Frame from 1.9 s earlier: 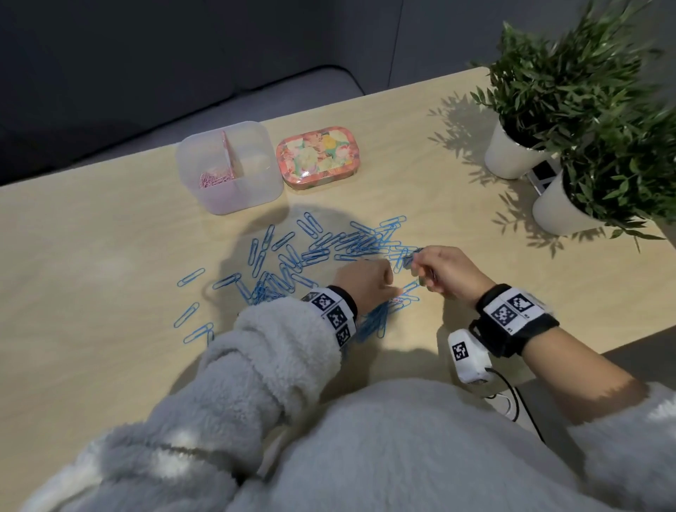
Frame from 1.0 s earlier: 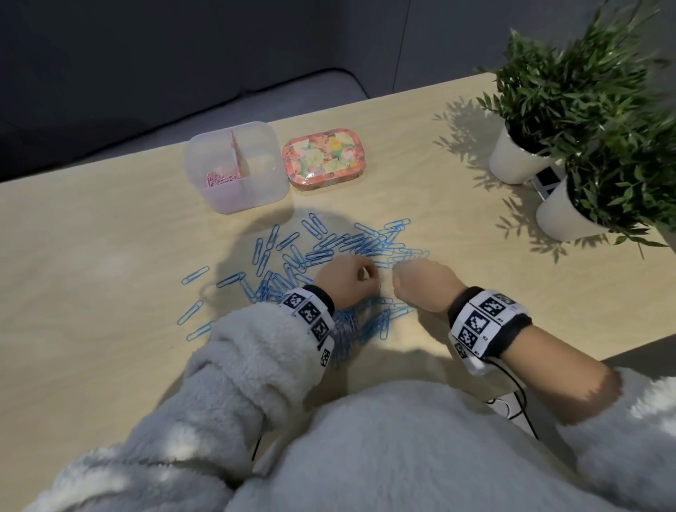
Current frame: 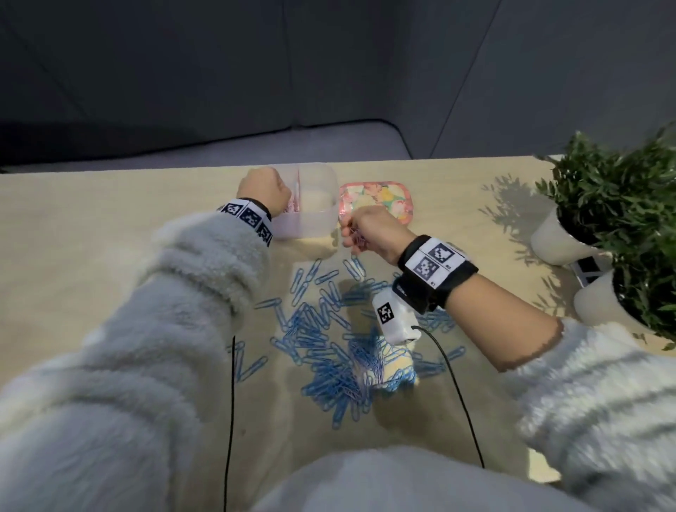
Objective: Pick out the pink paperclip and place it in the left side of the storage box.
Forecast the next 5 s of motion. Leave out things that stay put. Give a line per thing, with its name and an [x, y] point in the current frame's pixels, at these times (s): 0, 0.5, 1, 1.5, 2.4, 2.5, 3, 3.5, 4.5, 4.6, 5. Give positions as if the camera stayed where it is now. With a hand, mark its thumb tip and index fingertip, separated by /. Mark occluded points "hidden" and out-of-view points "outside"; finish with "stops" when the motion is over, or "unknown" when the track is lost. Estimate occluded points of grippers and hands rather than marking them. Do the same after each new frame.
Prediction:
bunch of pink paperclips: [357, 238] [284, 198] hidden hidden hidden hidden hidden hidden hidden hidden hidden
bunch of pink paperclips: hidden hidden hidden hidden hidden hidden hidden [442, 324] [421, 323] [422, 323] [447, 313]
left hand: [278, 188]/[279, 194] [248, 239]/[265, 229] [333, 333]/[338, 331] [332, 332]/[340, 328] [352, 330]/[351, 325] [346, 322]/[347, 315] [349, 344]/[353, 342] [357, 354]/[360, 352] [384, 349]/[367, 353] [380, 361]/[368, 355] [375, 358]/[362, 353]
right hand: [356, 223]/[342, 224] [287, 183]/[276, 170] [390, 312]/[383, 317] [386, 347]/[383, 333] [404, 317]/[397, 316] [423, 313]/[416, 314] [413, 354]/[406, 345] [422, 324]/[429, 333] [407, 331]/[410, 326] [410, 331]/[412, 328] [431, 319]/[427, 321]

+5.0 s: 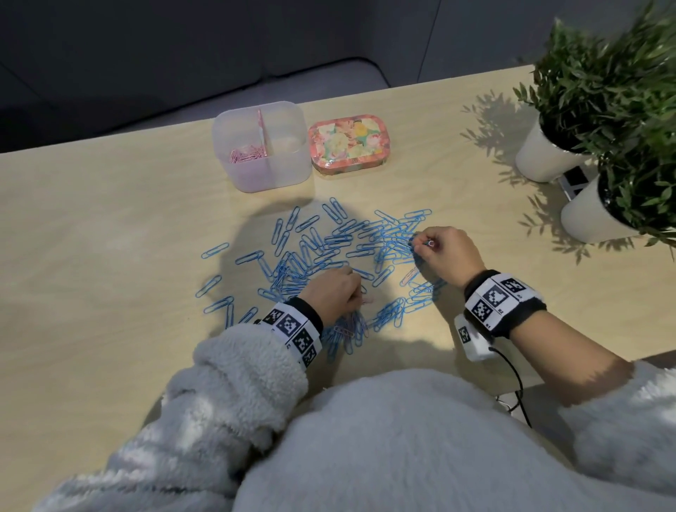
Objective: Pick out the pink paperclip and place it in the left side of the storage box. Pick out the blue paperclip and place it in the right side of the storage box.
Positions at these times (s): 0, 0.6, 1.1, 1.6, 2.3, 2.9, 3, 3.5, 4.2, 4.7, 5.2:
bunch of pink paperclips: [431, 243] [425, 238] [318, 163] hidden hidden hidden hidden hidden hidden hidden hidden
left hand: [363, 295]/[351, 293] [362, 288]/[354, 286] [315, 266]/[313, 269] [234, 157]/[231, 163] [320, 301]/[320, 291] [326, 323]/[328, 317] [334, 316]/[335, 312] [314, 290]/[310, 292] [311, 280]/[326, 287] [338, 315]/[338, 315] [320, 313]/[322, 312]
right hand: [416, 251]/[412, 254] [409, 242]/[413, 250] [310, 153]/[301, 154] [256, 94]/[253, 109] [385, 334]/[380, 313] [364, 321]/[368, 316] [360, 322]/[368, 317] [385, 307]/[383, 316] [396, 328]/[386, 319] [367, 301]/[366, 308] [367, 317]/[346, 308]

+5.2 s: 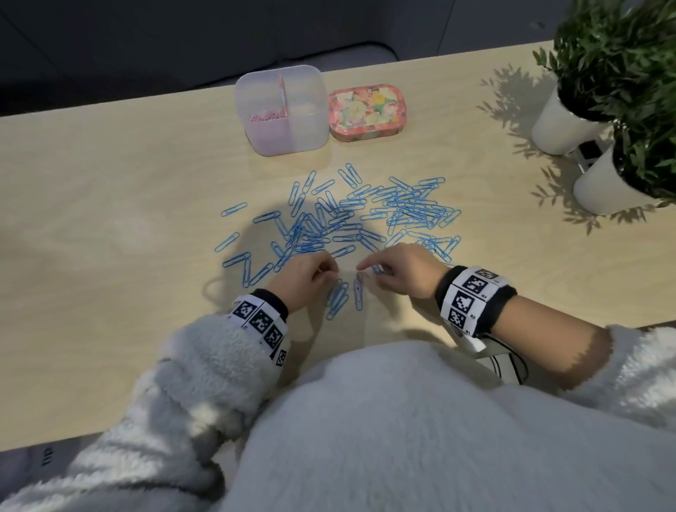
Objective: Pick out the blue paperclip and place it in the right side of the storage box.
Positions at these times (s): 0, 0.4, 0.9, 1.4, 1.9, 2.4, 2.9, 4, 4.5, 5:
left hand: [334, 269]/[336, 269] [345, 255]/[343, 269] [354, 270]/[355, 280] [358, 295]/[359, 290] [352, 261]/[350, 263] [288, 187]/[286, 200] [248, 92]/[257, 99] [257, 270]/[247, 246] [275, 251]/[273, 237] [275, 260]/[277, 242]
right hand: [379, 275]/[358, 267] [371, 278]/[368, 277] [406, 250]/[394, 248] [389, 270]/[392, 270] [381, 257]/[379, 262] [367, 258]/[366, 257] [386, 148]/[364, 152] [264, 225]/[232, 207] [343, 175]/[338, 164] [295, 226]/[287, 219]

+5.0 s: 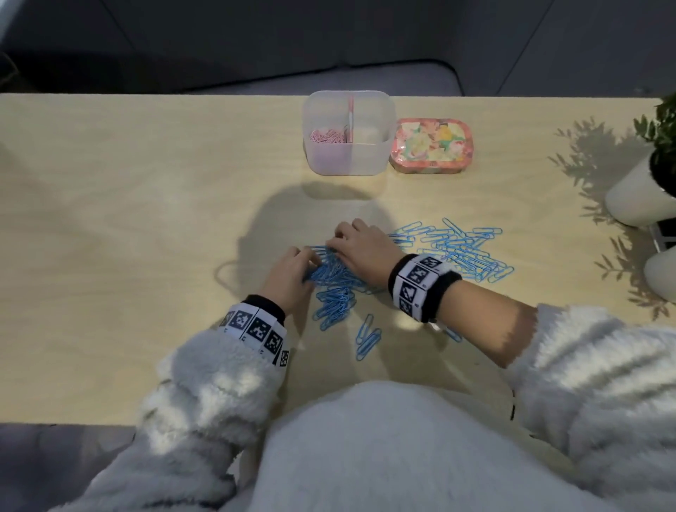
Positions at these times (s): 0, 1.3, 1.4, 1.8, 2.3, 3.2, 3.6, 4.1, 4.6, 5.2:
bunch of blue paperclips: [315, 268] [341, 213] [351, 176] [376, 120] hidden hidden hidden hidden hidden hidden
bunch of blue paperclips: hidden hidden hidden hidden hidden [362, 251] [377, 111] hidden hidden hidden
bunch of blue paperclips: hidden hidden hidden hidden hidden [337, 274] [335, 259] [373, 123] hidden hidden
left hand: [311, 284]/[316, 265] [340, 216]/[343, 206] [350, 179]/[353, 169] [372, 123]/[369, 117] [330, 275]/[320, 264] [332, 275]/[333, 269] [330, 259]/[332, 257] [361, 125]/[364, 120] [369, 200]/[356, 197] [334, 307]/[330, 280]
right hand: [337, 253]/[330, 243] [374, 104]/[374, 105] [379, 109]/[369, 109] [418, 156]/[402, 151] [356, 227]/[344, 221] [368, 254]/[367, 251] [382, 116]/[385, 119] [412, 161]/[408, 176] [390, 240]/[379, 237] [344, 304]/[336, 280]

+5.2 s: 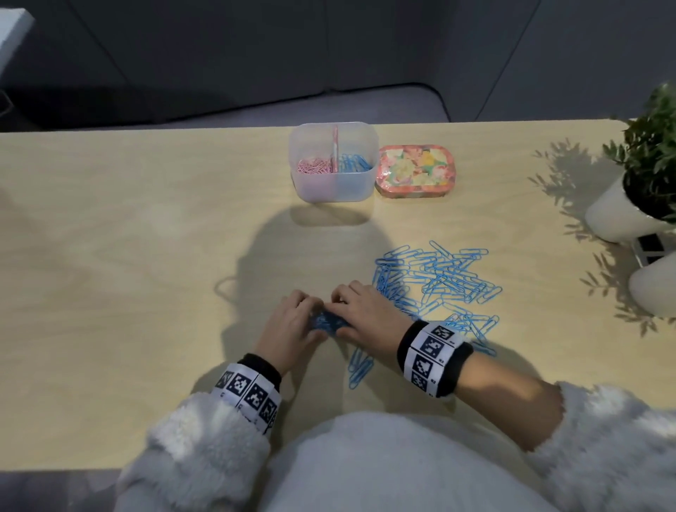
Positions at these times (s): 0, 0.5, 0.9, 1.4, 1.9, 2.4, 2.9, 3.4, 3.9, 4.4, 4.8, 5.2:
bunch of blue paperclips: [334, 321] [348, 313] [364, 165] hidden hidden hidden hidden hidden hidden hidden hidden hidden
bunch of blue paperclips: [319, 321] [326, 313] [322, 300] [357, 152] hidden hidden hidden hidden hidden hidden hidden hidden
bunch of blue paperclips: hidden hidden hidden hidden hidden [368, 339] [362, 331] [367, 280] [353, 151] hidden hidden hidden
bunch of blue paperclips: hidden hidden hidden hidden hidden hidden [343, 318] [343, 318] [346, 275] [372, 144] hidden hidden
left hand: [325, 334]/[320, 307] [318, 317]/[322, 313] [318, 304]/[318, 301] [350, 157]/[353, 152] [356, 204]/[351, 200] [370, 377]/[341, 302] [332, 321]/[337, 313] [335, 317]/[337, 315] [340, 279]/[344, 272] [357, 148]/[367, 146] [384, 208]/[382, 213] [399, 264]/[401, 255]
right hand: [336, 331]/[327, 306] [358, 312]/[353, 306] [372, 176]/[373, 171] [382, 157]/[379, 174] [415, 260]/[406, 261] [380, 371]/[368, 337] [369, 331]/[368, 323] [372, 285]/[367, 282] [351, 141]/[357, 148] [433, 216]/[426, 225] [466, 254]/[464, 252] [422, 266]/[423, 251]

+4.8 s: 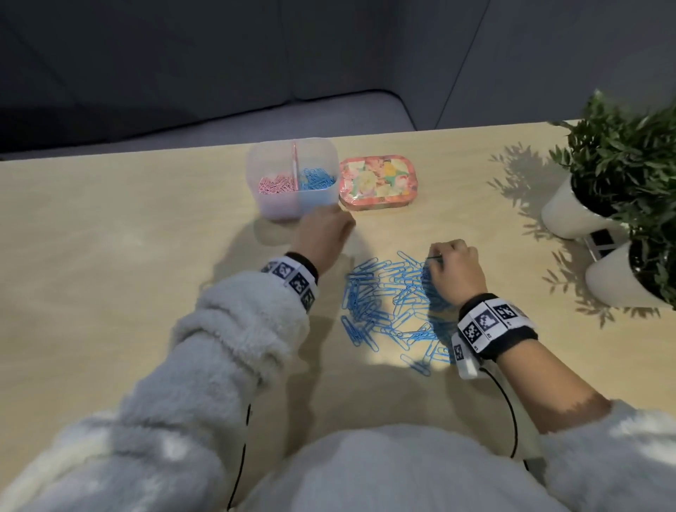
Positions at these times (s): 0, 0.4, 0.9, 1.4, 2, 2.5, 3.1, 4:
bunch of blue paperclips: hidden [398, 271] [384, 266] [325, 158] hidden hidden hidden hidden
bunch of blue paperclips: hidden hidden hidden hidden hidden hidden [390, 281] [343, 151]
left hand: [348, 223]/[347, 228] [369, 277]/[370, 267] [351, 278]/[348, 272] [338, 279]/[341, 271] [313, 178]/[323, 184] [366, 255]/[357, 236] [371, 284]/[374, 274] [329, 274]/[333, 270]
right hand: [433, 262]/[431, 259] [392, 278]/[391, 262] [387, 272]/[388, 270] [325, 168]/[335, 166] [399, 226]/[395, 234] [445, 292]/[444, 279] [388, 295]/[388, 275] [340, 162]/[347, 162]

